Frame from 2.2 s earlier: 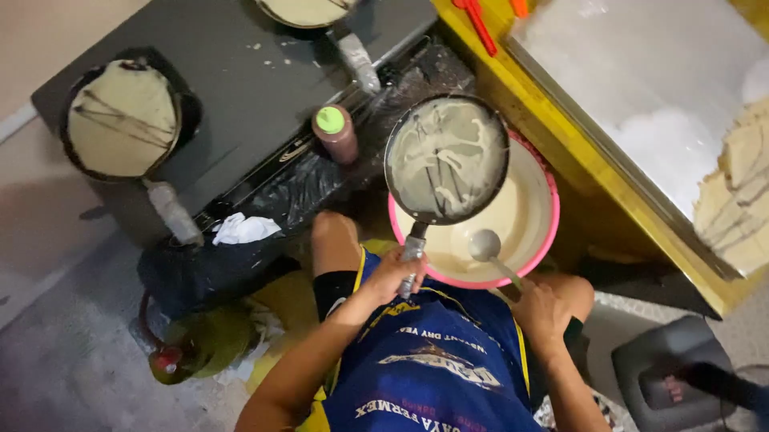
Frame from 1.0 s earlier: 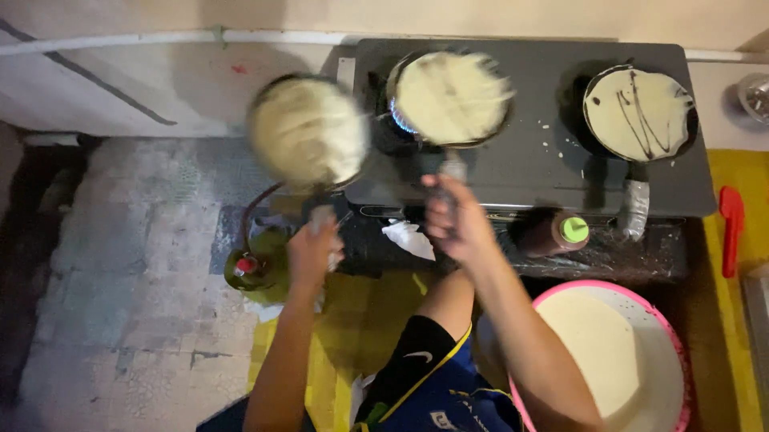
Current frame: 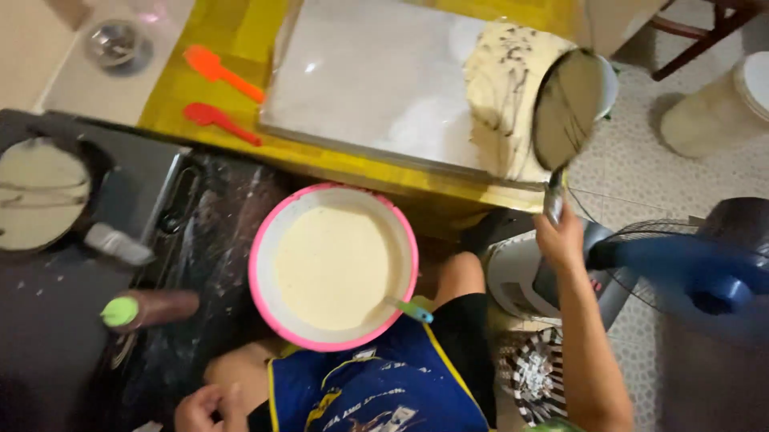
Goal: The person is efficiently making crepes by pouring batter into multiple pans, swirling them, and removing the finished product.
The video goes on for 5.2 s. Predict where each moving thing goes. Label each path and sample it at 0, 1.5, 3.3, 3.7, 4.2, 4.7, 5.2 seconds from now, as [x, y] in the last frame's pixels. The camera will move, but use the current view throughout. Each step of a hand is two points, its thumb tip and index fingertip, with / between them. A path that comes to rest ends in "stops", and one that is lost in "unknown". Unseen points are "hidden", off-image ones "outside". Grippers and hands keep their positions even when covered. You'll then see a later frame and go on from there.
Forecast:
black frying pan with wrapped handle: [568, 109] outside [31, 424] [125, 272] [338, 223] [572, 371] [571, 362]
red spatula: [220, 121] [220, 121] [220, 121] [217, 111] [446, 196] [632, 399] [670, 399]
left hand: [234, 384]/[220, 394] outside outside [191, 367]/[206, 373] [331, 318]/[326, 337] [509, 404]/[491, 413] [506, 395]/[489, 410]
right hand: [537, 212]/[545, 201] [139, 331]/[155, 279] [235, 233]/[210, 227] [242, 133]/[229, 118] [455, 225]/[453, 219] [624, 425]/[630, 414] [645, 414]/[656, 412]

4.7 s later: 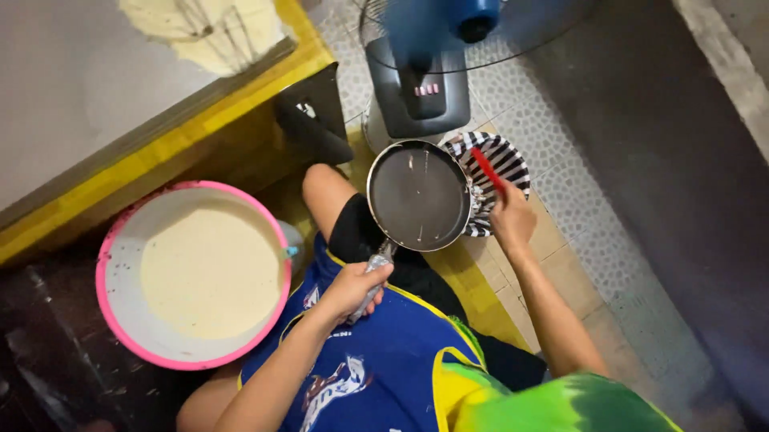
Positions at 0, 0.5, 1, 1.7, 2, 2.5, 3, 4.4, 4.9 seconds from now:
black frying pan with wrapped handle: [418, 196] [412, 189] [74, 375] [98, 376] [159, 329] [156, 312] [129, 312] [171, 279] [169, 278]
metal ladle with green handle: [288, 252] [288, 252] [288, 252] [281, 251] [274, 227] [225, 234] [154, 271] [167, 231] [162, 221]
red spatula: [488, 170] [517, 143] [130, 208] outside stops
left hand: [388, 266]/[383, 284] [384, 260]/[384, 281] [184, 422]/[197, 426] [193, 427]/outside [218, 394]/[237, 410] [188, 392]/[195, 407] [165, 376]/[197, 376] [206, 358]/[226, 364] [218, 364]/[238, 368]
right hand: [495, 195]/[495, 182] [508, 171]/[516, 161] [162, 224]/[130, 215] [273, 256]/[261, 235] [298, 230]/[292, 217] [265, 211]/[249, 200] [220, 248]/[174, 249] [229, 239]/[195, 221] [229, 234]/[191, 216]

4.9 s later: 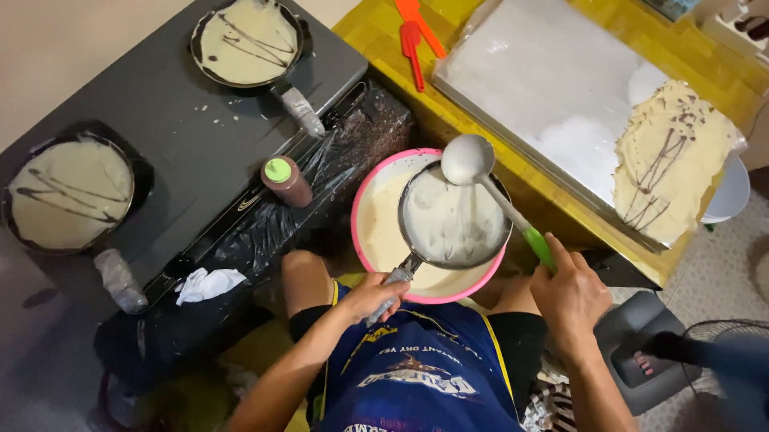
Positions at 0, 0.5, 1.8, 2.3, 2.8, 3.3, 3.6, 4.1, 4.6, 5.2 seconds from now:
black frying pan with wrapped handle: [454, 216] [429, 217] [407, 198] [390, 156] [253, 42] [254, 49] stops
black frying pan with wrapped handle: [248, 43] [248, 43] [248, 43] [246, 44] [428, 34] [617, 185] [697, 169] [697, 102] [231, 178] [330, 211]
chocolate squeeze bottle with green cap: [287, 181] [287, 181] [287, 181] [287, 181] [287, 181] [287, 181] [287, 181] [287, 181] [344, 197] [421, 219]
metal ladle with green handle: [501, 202] [492, 218] [465, 284] [472, 286] [479, 288] stops
left hand: [409, 282]/[403, 296] [392, 274]/[387, 290] [368, 261]/[357, 263] [384, 227]/[380, 250] [297, 90]/[311, 106] [360, 185]/[405, 198] [432, 259]/[449, 279] [463, 260]/[460, 260] [294, 289]/[294, 291] [331, 302]/[321, 320]
right hand: [546, 271]/[550, 239] [529, 271]/[536, 245] [471, 282]/[467, 271] [286, 85]/[279, 100] [481, 131]/[461, 126] [608, 284]/[595, 272] [672, 264]/[705, 240] [660, 221]/[681, 206] [336, 214]/[334, 223] [387, 229]/[411, 194]

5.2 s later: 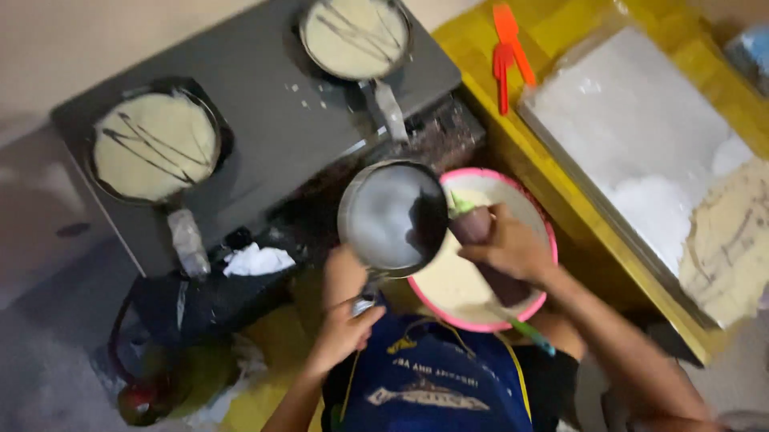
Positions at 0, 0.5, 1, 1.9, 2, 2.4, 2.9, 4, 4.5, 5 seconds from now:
black frying pan with wrapped handle: [393, 218] [532, 272] [427, 199] [463, 241] [465, 240] [473, 221] [487, 218] [522, 228] [532, 251] [556, 250]
chocolate squeeze bottle with green cap: [490, 250] [588, 349] [538, 231] [359, 182] stops
metal ladle with green handle: [519, 325] [519, 325] [519, 325] [505, 314] [506, 303] [566, 281] [545, 264] [553, 248] [585, 262] [615, 235]
left hand: [380, 310]/[367, 327] [484, 330]/[465, 336] [407, 291]/[399, 305] [418, 314]/[399, 319] [424, 303]/[403, 313] [425, 271]/[399, 273] [446, 258]/[433, 275] [483, 262]/[472, 282] [479, 301]/[461, 308] [510, 332]/[499, 338]
right hand: [458, 252]/[484, 221] [554, 339]/[574, 308] [511, 223]/[538, 203] [526, 328]/[525, 331] [532, 320]/[530, 321] [613, 325]/[610, 314] [596, 325]/[597, 293] [601, 319]/[605, 288] [613, 328]/[620, 303] [667, 320]/[664, 285]

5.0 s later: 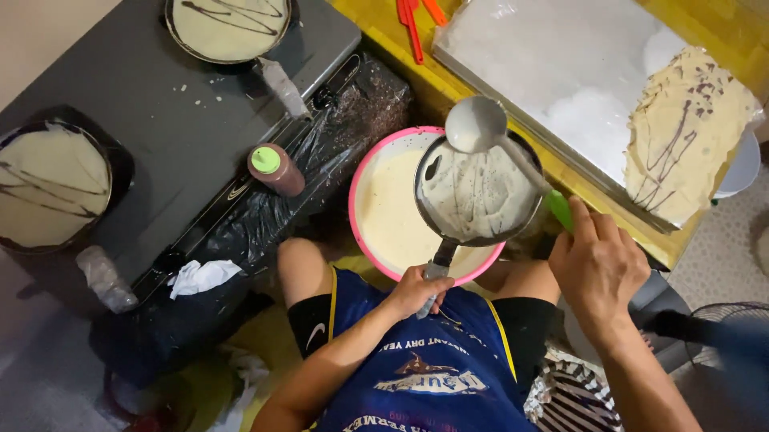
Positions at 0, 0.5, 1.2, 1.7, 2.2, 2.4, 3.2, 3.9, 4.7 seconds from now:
black frying pan with wrapped handle: [50, 187] [50, 187] [50, 187] [50, 187] [31, 189] outside [518, 160] [711, 135] [211, 193]
black frying pan with wrapped handle: [478, 188] [469, 182] [426, 196] [410, 186] [369, 155] [220, 113] [30, 178] stops
metal ladle with green handle: [519, 160] [525, 161] [468, 262] hidden hidden hidden [486, 275] stops
left hand: [454, 280]/[446, 289] [417, 259]/[411, 268] [362, 252]/[352, 250] [393, 256]/[388, 258] [379, 274]/[380, 268] [264, 230]/[274, 232] [175, 315]/[165, 274] [373, 276]/[341, 300] [292, 311]/[282, 301]
right hand: [583, 231]/[573, 198] [574, 228]/[582, 197] [489, 283]/[485, 274] [414, 269]/[419, 253] [45, 277]/[51, 282] [36, 244]/[35, 243] [541, 278]/[516, 248] [693, 226]/[715, 210] [470, 211]/[460, 211]

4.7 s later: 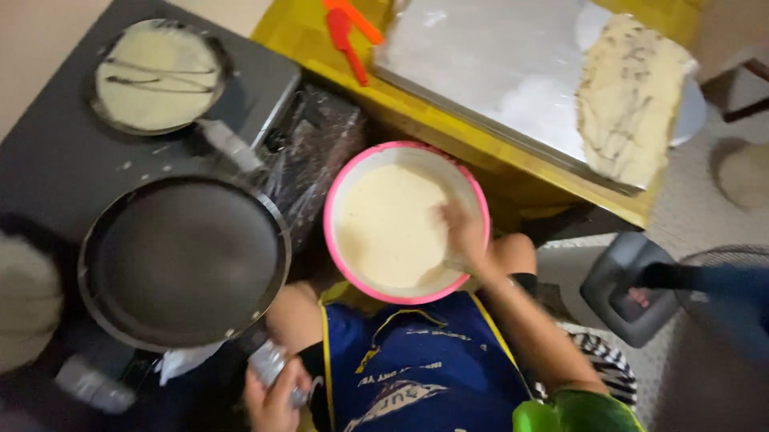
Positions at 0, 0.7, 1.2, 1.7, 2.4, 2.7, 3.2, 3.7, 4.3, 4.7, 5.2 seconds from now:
black frying pan with wrapped handle: [185, 262] [242, 222] [251, 231] [46, 358] [352, 251] [422, 239] [374, 225] [97, 342] [384, 240] [374, 216] [372, 197]
chocolate squeeze bottle with green cap: [244, 223] [244, 223] [244, 223] [244, 223] [425, 271] [490, 269] [450, 233] [239, 232] stops
metal ladle with green handle: [477, 272] [477, 272] [477, 272] [477, 272] [477, 272] [477, 272] [477, 272] [477, 272] [461, 246] [489, 225] [439, 211]
left hand: [295, 361]/[283, 352] [333, 335]/[317, 321] [335, 338]/[325, 332] [235, 402]/[225, 408] [352, 341]/[348, 353] [407, 319]/[402, 324] [362, 322]/[363, 326] [256, 402]/[247, 396] [366, 313]/[359, 328] [349, 284]/[329, 297] [352, 257]/[356, 275]
right hand: [446, 216]/[437, 218] [608, 159]/[603, 156] [611, 161]/[605, 158] [262, 256]/[274, 179] [392, 295]/[392, 238] [459, 282]/[469, 238] [416, 239]/[441, 196] [245, 263]/[255, 200] [489, 287]/[488, 248] [549, 241]/[536, 227] [508, 239]/[493, 217]

